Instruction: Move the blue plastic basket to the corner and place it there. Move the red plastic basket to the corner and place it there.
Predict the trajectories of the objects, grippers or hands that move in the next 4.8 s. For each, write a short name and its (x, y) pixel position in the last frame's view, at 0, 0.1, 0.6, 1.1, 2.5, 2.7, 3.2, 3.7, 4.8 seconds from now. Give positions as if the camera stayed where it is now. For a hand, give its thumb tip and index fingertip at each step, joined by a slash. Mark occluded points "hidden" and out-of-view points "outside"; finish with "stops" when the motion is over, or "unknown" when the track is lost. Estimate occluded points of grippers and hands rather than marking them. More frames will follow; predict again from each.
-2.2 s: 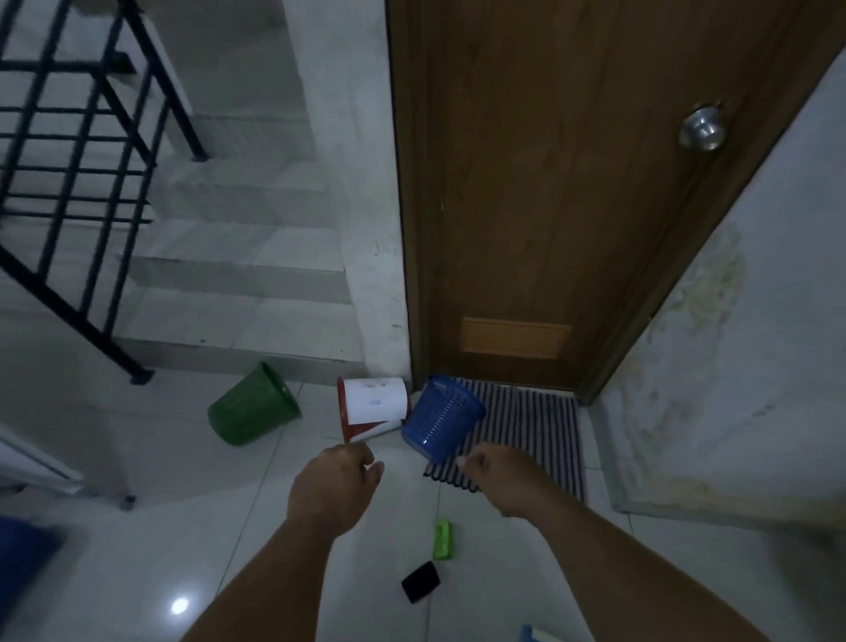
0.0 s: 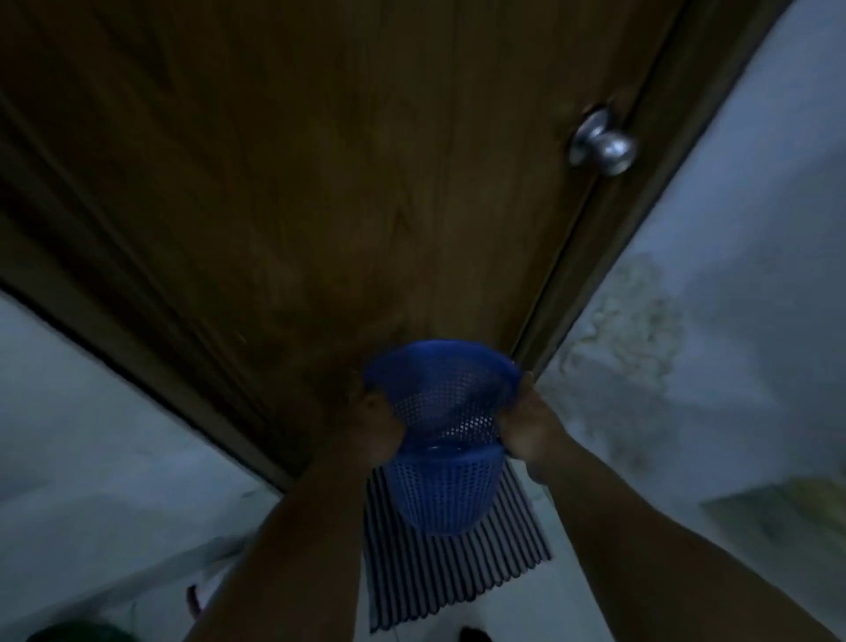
blue plastic basket: (443, 434) (465, 422) outside hidden hidden outside outside hidden hidden
left hand: (389, 413)/(383, 400) (411, 404)/(406, 387) (707, 595)/(740, 506) unknown
right hand: (479, 398)/(513, 374) (528, 404)/(553, 368) outside unknown

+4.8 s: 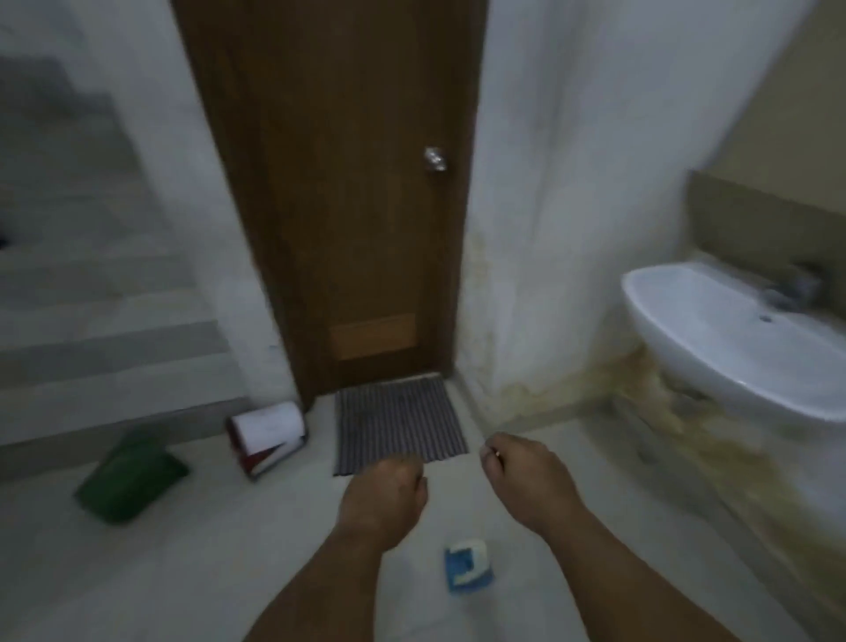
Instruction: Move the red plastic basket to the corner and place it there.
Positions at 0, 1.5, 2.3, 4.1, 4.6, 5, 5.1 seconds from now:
red plastic basket with white label: (267, 438) (267, 438) (267, 431) outside outside outside outside
left hand: (419, 480)/(411, 491) (137, 364)/(138, 374) (210, 430)/(210, 435) outside outside unknown
right hand: (485, 444)/(492, 456) (177, 344)/(187, 349) (231, 424)/(227, 413) outside outside unknown

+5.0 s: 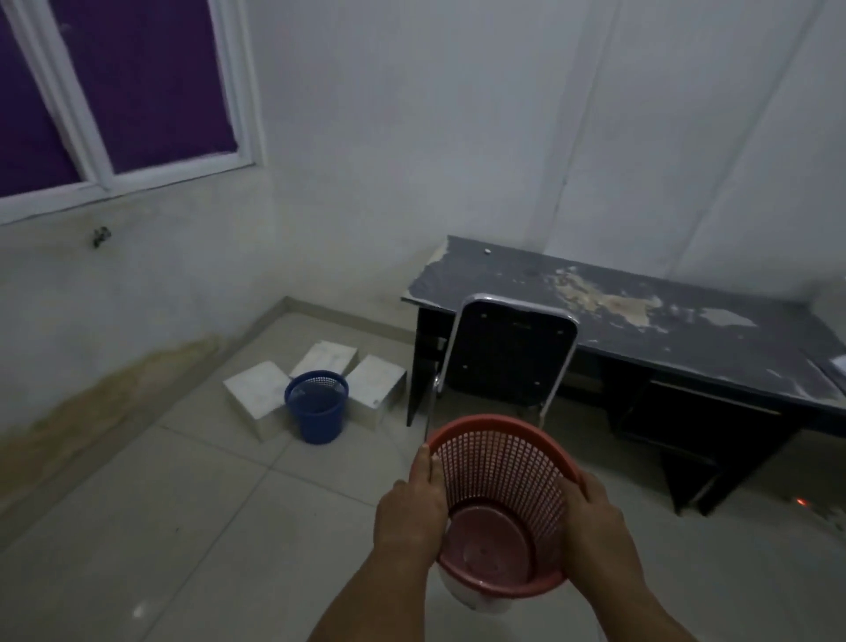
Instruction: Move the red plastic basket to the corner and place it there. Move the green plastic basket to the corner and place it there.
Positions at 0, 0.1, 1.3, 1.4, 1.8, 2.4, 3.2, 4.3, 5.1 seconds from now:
red plastic basket with white label: (501, 508) (492, 493) (244, 387) (246, 394) (252, 426) (241, 419) (213, 370) hidden hidden

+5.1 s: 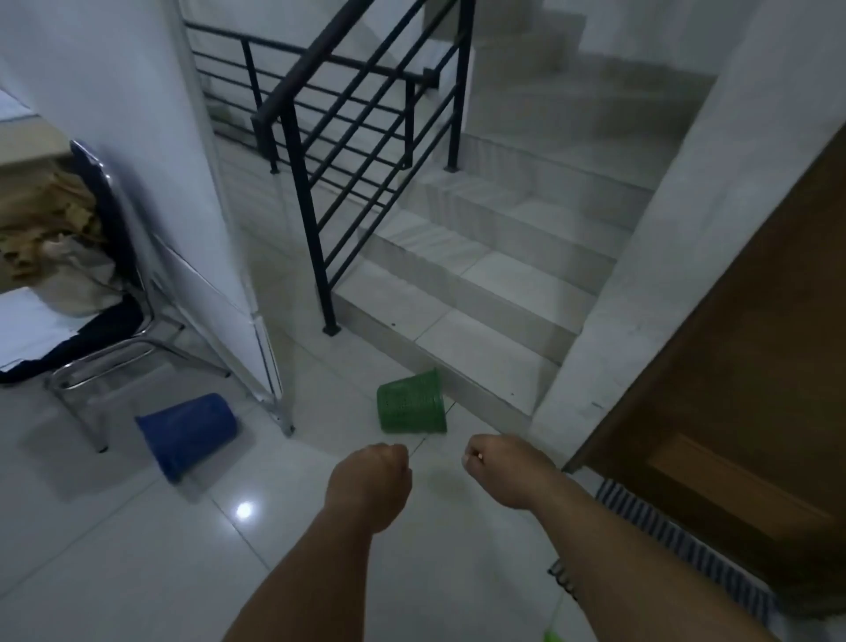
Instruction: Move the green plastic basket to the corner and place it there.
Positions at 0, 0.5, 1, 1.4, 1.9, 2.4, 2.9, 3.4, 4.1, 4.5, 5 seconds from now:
green plastic basket: (412, 404) (412, 404) (412, 404) (409, 401) (425, 375) (409, 278) (364, 232) (160, 456) hidden hidden hidden
left hand: (409, 459)/(401, 464) (418, 341)/(413, 347) (435, 351)/(434, 343) (445, 378)/(439, 369) (404, 346)/(398, 334) (377, 260)/(376, 243) (345, 217)/(331, 209) (173, 473)/(110, 492) unknown
right hand: (465, 450)/(468, 459) (448, 340)/(450, 349) (449, 349)/(450, 355) (456, 376)/(455, 381) (439, 362)/(445, 353) (438, 264)/(436, 252) (403, 194)/(392, 186) (205, 348)/(164, 351) unknown

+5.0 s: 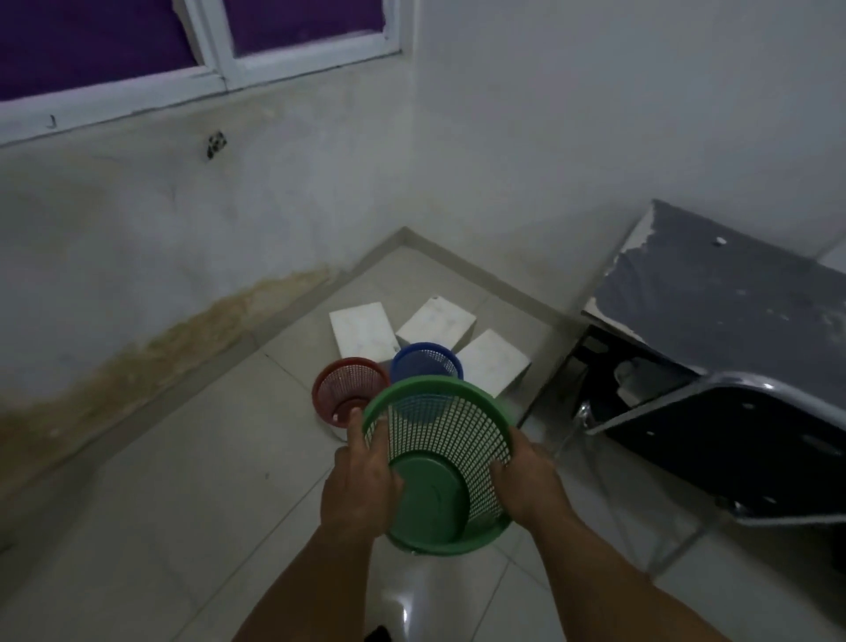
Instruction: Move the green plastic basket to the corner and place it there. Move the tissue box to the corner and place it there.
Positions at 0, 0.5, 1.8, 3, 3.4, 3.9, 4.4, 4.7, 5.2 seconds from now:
green plastic basket: (435, 465) (354, 334) (316, 325) (323, 336) stops
left hand: (397, 465)/(381, 410) (324, 333)/(308, 306) (303, 301)/(297, 298) (280, 234)/(267, 227) (195, 232)/(168, 236) outside outside outside outside
right hand: (494, 459)/(503, 425) (397, 309)/(398, 294) (336, 313)/(342, 309) (291, 233)/(291, 237) (200, 223)/(187, 224) outside outside outside outside

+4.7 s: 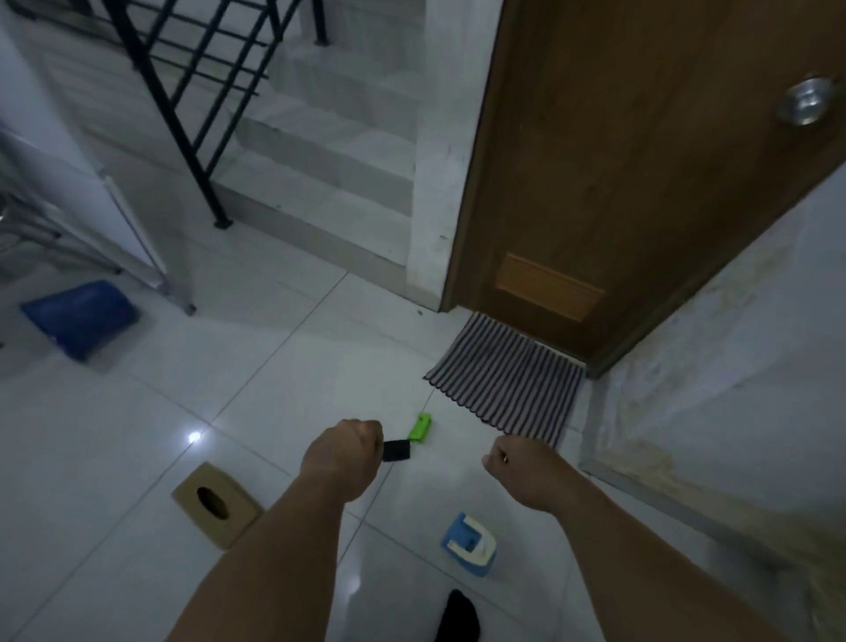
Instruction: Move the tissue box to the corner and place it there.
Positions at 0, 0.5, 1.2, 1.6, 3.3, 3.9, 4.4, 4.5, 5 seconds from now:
tan tissue box: (215, 504) (215, 504) (215, 504) (208, 494) outside outside outside outside outside
left hand: (376, 439)/(374, 442) (244, 453)/(237, 464) (191, 514)/(181, 515) (217, 508)/(187, 508) outside outside unknown
right hand: (485, 455)/(499, 471) (302, 412)/(316, 417) (212, 486)/(209, 478) (222, 510)/(208, 500) outside outside unknown

